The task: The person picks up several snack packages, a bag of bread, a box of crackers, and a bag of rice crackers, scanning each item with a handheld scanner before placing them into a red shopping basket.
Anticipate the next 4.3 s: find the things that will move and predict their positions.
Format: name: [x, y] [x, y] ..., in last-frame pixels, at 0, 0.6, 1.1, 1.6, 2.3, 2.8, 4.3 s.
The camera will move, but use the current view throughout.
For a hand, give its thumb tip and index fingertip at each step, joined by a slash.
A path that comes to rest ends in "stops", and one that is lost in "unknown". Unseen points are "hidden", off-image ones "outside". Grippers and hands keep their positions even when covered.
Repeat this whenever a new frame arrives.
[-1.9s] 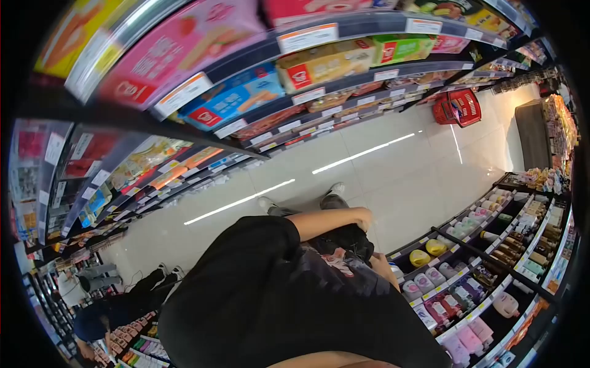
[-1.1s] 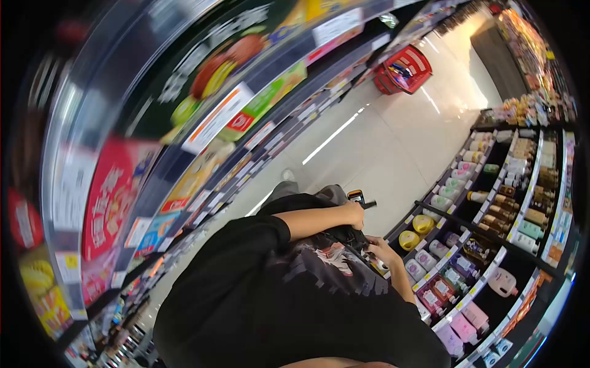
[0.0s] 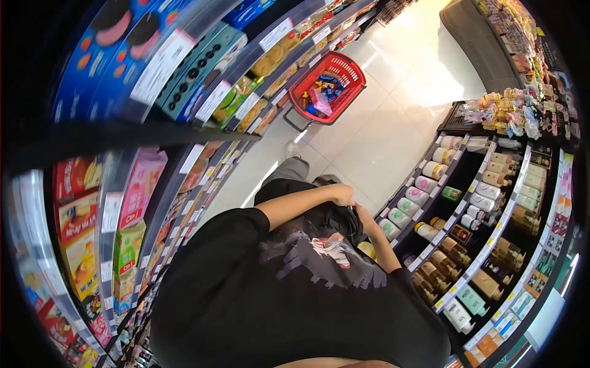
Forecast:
black handheld barcode scanner: hidden hidden hidden hidden [403, 46] [421, 9] [444, 17]
small blue cookie packet: hidden outside outside outside outside outside [428, 14]
left hand: [353, 208]/[341, 202] [398, 92]/[395, 92] [374, 85]/[371, 85] [353, 24]/[352, 25] outside outside [422, 8]/[407, 7]
right hand: [348, 211]/[347, 205] [417, 107]/[411, 115] [418, 90]/[421, 92] [382, 0]/outside [408, 45]/[406, 53] [426, 10]/[419, 14] [461, 24]/[445, 13]

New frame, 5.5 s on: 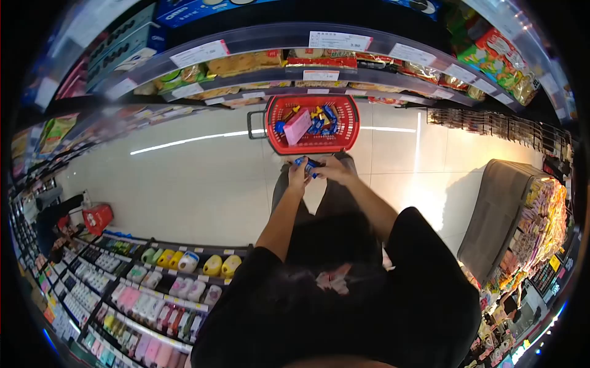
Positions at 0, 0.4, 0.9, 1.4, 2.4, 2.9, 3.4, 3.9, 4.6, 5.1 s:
black handheld barcode scanner: hidden hidden hidden hidden hidden hidden [427, 231] [343, 250] hidden hidden
small blue cookie packet: [309, 167] [315, 141] [341, 133] [341, 133] hidden hidden hidden hidden hidden hidden
red and green snack packet: [483, 50] [483, 50] [483, 50] [483, 50] [463, 36] [424, 144] [310, 208] [271, 218] [331, 176] [322, 148]
left hand: [306, 159]/[305, 163] [312, 147]/[312, 145] [320, 189]/[317, 189] [350, 153]/[346, 153] [491, 30]/outside [447, 162]/[478, 126] [307, 221]/[331, 207] [260, 237]/[279, 224] [331, 169]/[333, 169] [319, 146]/[314, 143]
right hand: [313, 172]/[313, 165] [313, 146]/[321, 149] [337, 202]/[339, 200] [395, 167]/[397, 166] [500, 116]/[499, 87] [434, 190]/[426, 195] [434, 254]/[419, 236] [354, 271]/[352, 251] [346, 174]/[341, 177] [325, 139]/[322, 144]

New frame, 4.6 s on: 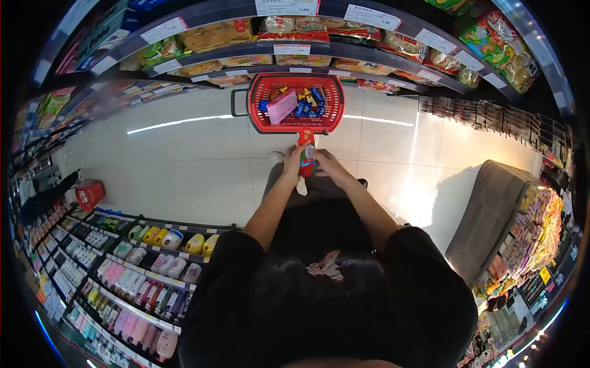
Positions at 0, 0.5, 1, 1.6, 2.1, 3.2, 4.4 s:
red and green snack packet: [306, 154] [305, 129] [317, 104] stops
pink wafer package: hidden hidden hidden [74, 72] [74, 72] [65, 109] [159, 160]
left hand: [302, 144]/[306, 145] [299, 125]/[295, 122] [268, 168]/[269, 170] [185, 224]/[189, 224] [102, 155]/[105, 149] [44, 129]/[39, 121] [120, 193]/[128, 180]
right hand: [315, 149]/[313, 153] [306, 119]/[304, 124] [322, 174]/[331, 178] [252, 171]/[263, 172] [145, 139]/[148, 136] [55, 134]/[45, 133] [215, 245]/[214, 242]

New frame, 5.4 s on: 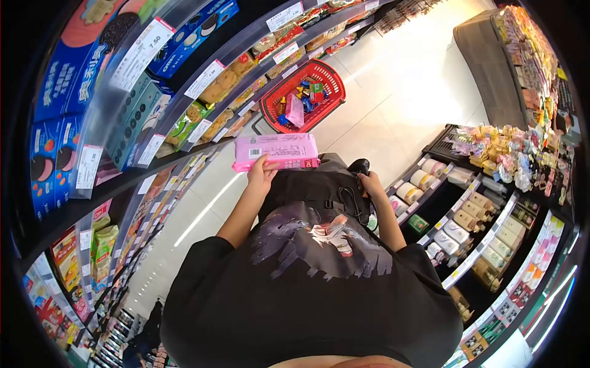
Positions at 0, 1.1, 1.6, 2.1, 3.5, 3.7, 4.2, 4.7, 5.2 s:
black handheld barcode scanner: [360, 168] hidden hidden [315, 159] hidden hidden hidden hidden [377, 233]
pink wafer package: [276, 152] [303, 112] stops
clear bag of bread: [152, 185] [152, 185] [152, 185] [152, 185] [160, 188] [164, 193] [223, 294] [317, 249] [321, 215]
left hand: [267, 154]/[267, 157] [327, 130]/[323, 131] [333, 210]/[333, 208] [318, 239]/[319, 236] [152, 208]/[143, 203] [162, 218]/[150, 211] [199, 251]/[215, 241] [297, 255]/[315, 249] [301, 247]/[325, 235]
right hand: [358, 173]/[360, 177] [346, 128]/[349, 125] [378, 113]/[382, 115] [327, 150]/[333, 151] [160, 189]/[160, 181] [171, 201]/[170, 198] [224, 302]/[222, 292] [351, 247]/[356, 249] [377, 237]/[375, 235]

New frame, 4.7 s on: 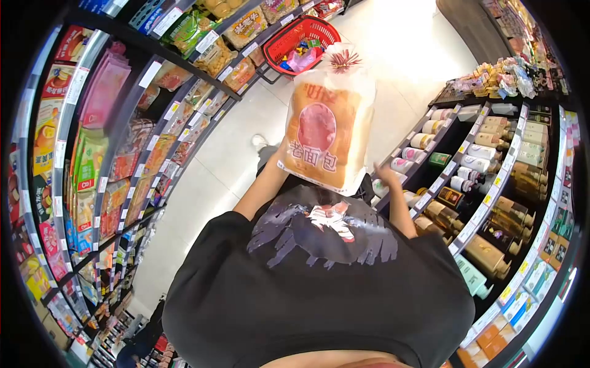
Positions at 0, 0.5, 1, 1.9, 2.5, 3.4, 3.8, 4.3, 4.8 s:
black handheld barcode scanner: hidden [396, 127] [386, 36] hidden hidden hidden hidden hidden hidden
clear bag of bread: [327, 127] [318, 58] [318, 22] [319, 58] [316, 51] [309, 39] stops
left hand: [302, 111]/[324, 112] [301, 58]/[327, 50] [309, 6]/[325, 6] [313, 37]/[322, 42] [315, 51]/[311, 53] [311, 87]/[312, 90] [327, 127]/[324, 125] [311, 95]/[308, 99] [278, 52]/[275, 66]
right hand: [372, 164]/[378, 172] [397, 132]/[394, 132] [389, 48]/[386, 43] [354, 21]/[360, 30] [324, 36]/[331, 40] [337, 70]/[338, 70] [328, 88]/[328, 86] [320, 74]/[320, 73] [294, 33]/[292, 34]

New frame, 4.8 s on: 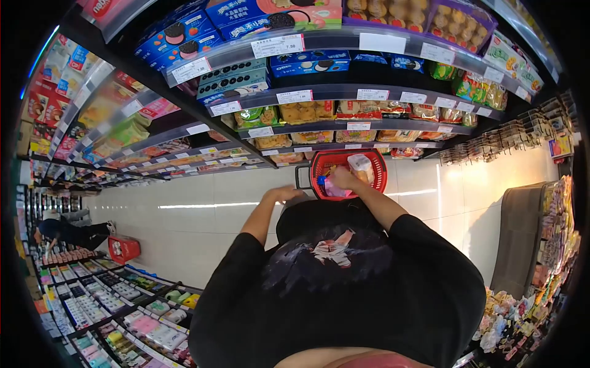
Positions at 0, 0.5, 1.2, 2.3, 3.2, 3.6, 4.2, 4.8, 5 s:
yellow bag of walnut crackers: [307, 111] [310, 116] [310, 114] [316, 118] [321, 148] [242, 201] [239, 219] [250, 215] [263, 208]
left hand: [303, 190]/[296, 194] [293, 105]/[283, 97] [292, 107]/[288, 104] [300, 123]/[291, 115] [296, 151]/[313, 145] [259, 189]/[265, 195] [271, 213]/[278, 217] [277, 204]/[285, 209] [282, 203]/[293, 206]
right hand: [330, 181]/[331, 177] [324, 101]/[332, 92] [326, 112]/[326, 105] [330, 132]/[332, 117] [343, 173]/[349, 166] [377, 214]/[376, 218] [354, 245]/[357, 241] [348, 248]/[357, 239] [358, 249]/[372, 240]

